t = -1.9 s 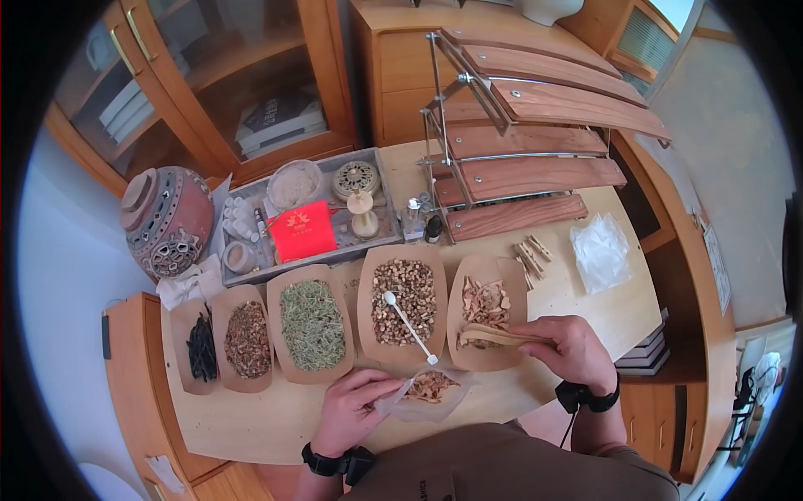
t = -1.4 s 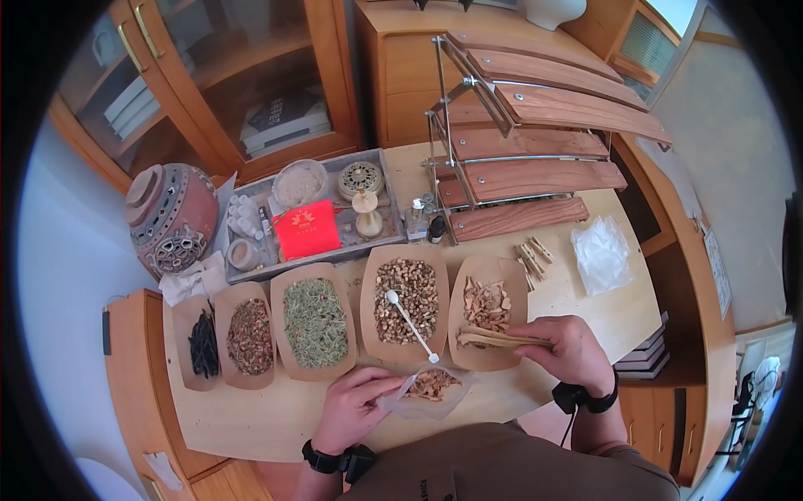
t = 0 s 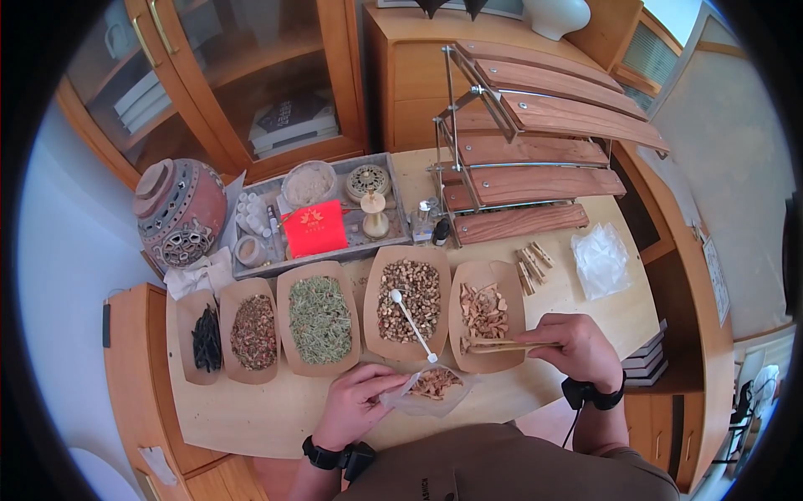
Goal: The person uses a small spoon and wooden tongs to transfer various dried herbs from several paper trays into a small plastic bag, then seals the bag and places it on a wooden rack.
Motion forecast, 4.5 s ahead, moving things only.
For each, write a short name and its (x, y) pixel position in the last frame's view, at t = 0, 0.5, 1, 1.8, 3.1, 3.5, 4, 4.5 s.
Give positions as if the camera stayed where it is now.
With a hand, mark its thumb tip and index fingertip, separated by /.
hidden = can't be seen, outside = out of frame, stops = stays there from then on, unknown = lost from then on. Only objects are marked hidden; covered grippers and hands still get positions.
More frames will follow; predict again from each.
left hand: (388, 403)/(403, 378) (396, 399)/(406, 376) (392, 401)/(403, 377) (398, 396)/(407, 375) (401, 393)/(408, 375) (402, 393)/(408, 374) (392, 401)/(404, 377) (399, 396)/(407, 375)

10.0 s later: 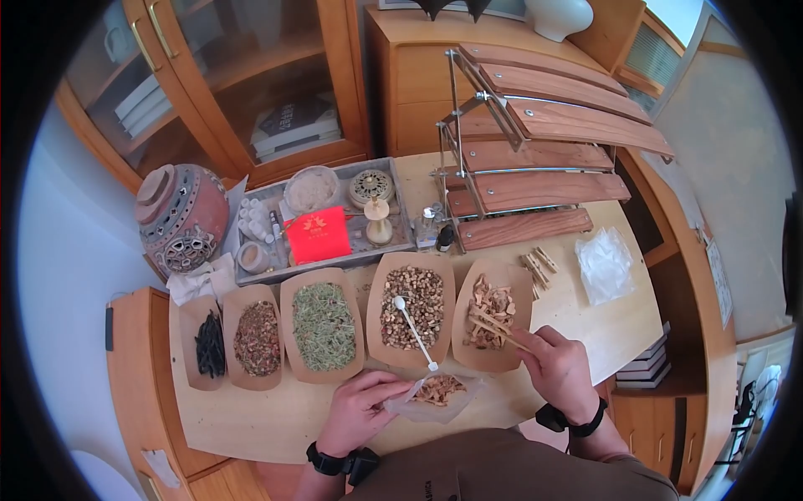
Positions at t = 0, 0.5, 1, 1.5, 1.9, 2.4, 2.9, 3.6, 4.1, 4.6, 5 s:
wooden tongs: (506, 332) (511, 322) (512, 323) (513, 323) (506, 384) (549, 321) (540, 326) (540, 331) (540, 331) (537, 339) (539, 338)
right hand: (521, 356)/(517, 334) (528, 346)/(527, 326) (527, 343)/(526, 322) (533, 343)/(530, 327) (535, 395)/(530, 370) (563, 340)/(561, 319) (555, 343)/(552, 325) (557, 349)/(554, 332) (558, 348)/(554, 329) (554, 354)/(550, 336) (556, 352)/(551, 335)

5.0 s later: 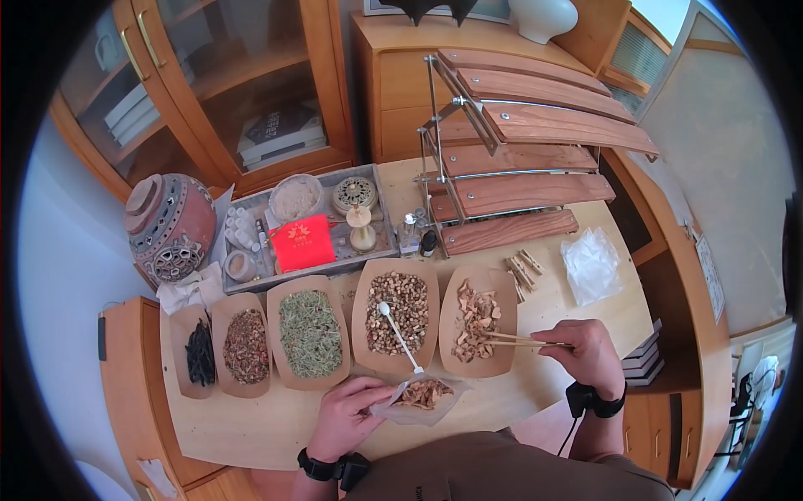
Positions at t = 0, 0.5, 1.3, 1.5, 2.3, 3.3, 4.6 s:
wooden tongs: (524, 341) (529, 337) (542, 319) (533, 328) (523, 333) (512, 346) (514, 335)
right hand: (542, 354)/(537, 337) (548, 354)/(544, 334) (553, 338)/(550, 317) (547, 343)/(543, 324) (543, 345)/(539, 330) (533, 359)/(521, 342) (532, 352)/(526, 334)

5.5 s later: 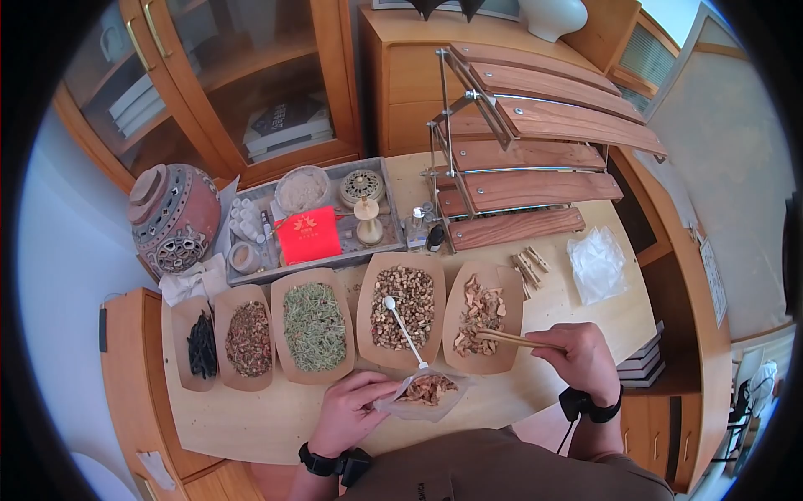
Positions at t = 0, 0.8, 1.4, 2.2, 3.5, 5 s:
wooden tongs: (518, 339) (515, 344) (504, 352) (482, 372) (481, 376) (544, 310)
small translucent bag of herbs: (423, 393) (423, 394) (423, 393) (423, 398) (426, 418) (418, 407)
left hand: (392, 404)/(400, 383) (392, 403)/(400, 382) (393, 404)/(400, 382) (390, 408)/(399, 383) (385, 414)/(402, 401) (390, 414)/(396, 396)
right hand: (536, 354)/(531, 339) (537, 357)/(533, 337) (530, 365)/(523, 344) (517, 382)/(507, 361) (509, 393)/(502, 374) (557, 328)/(557, 309)

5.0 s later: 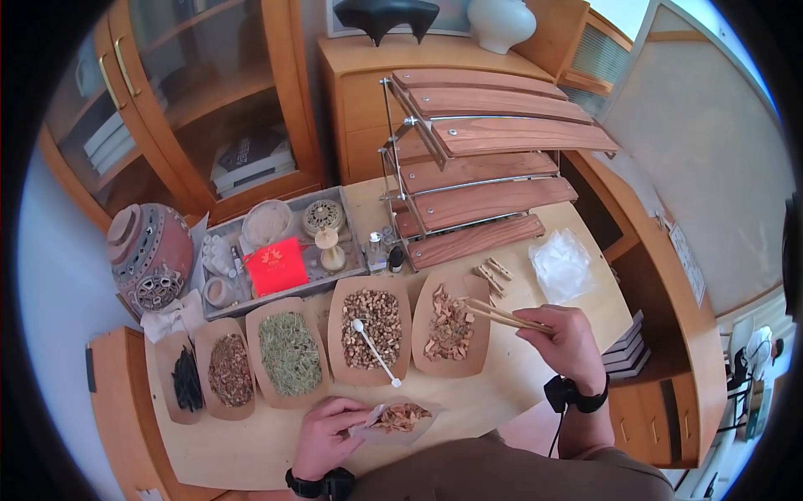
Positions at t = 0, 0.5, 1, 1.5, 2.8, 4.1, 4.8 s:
wooden tongs: (507, 317) (489, 307) (496, 314) (497, 323) (493, 331) (478, 321) (476, 319)
right hand: (522, 332)/(520, 314) (500, 319)/(499, 304) (511, 329)/(508, 314) (512, 338)/(508, 323) (513, 354)/(506, 331) (495, 339)/(493, 316) (495, 341)/(492, 322)

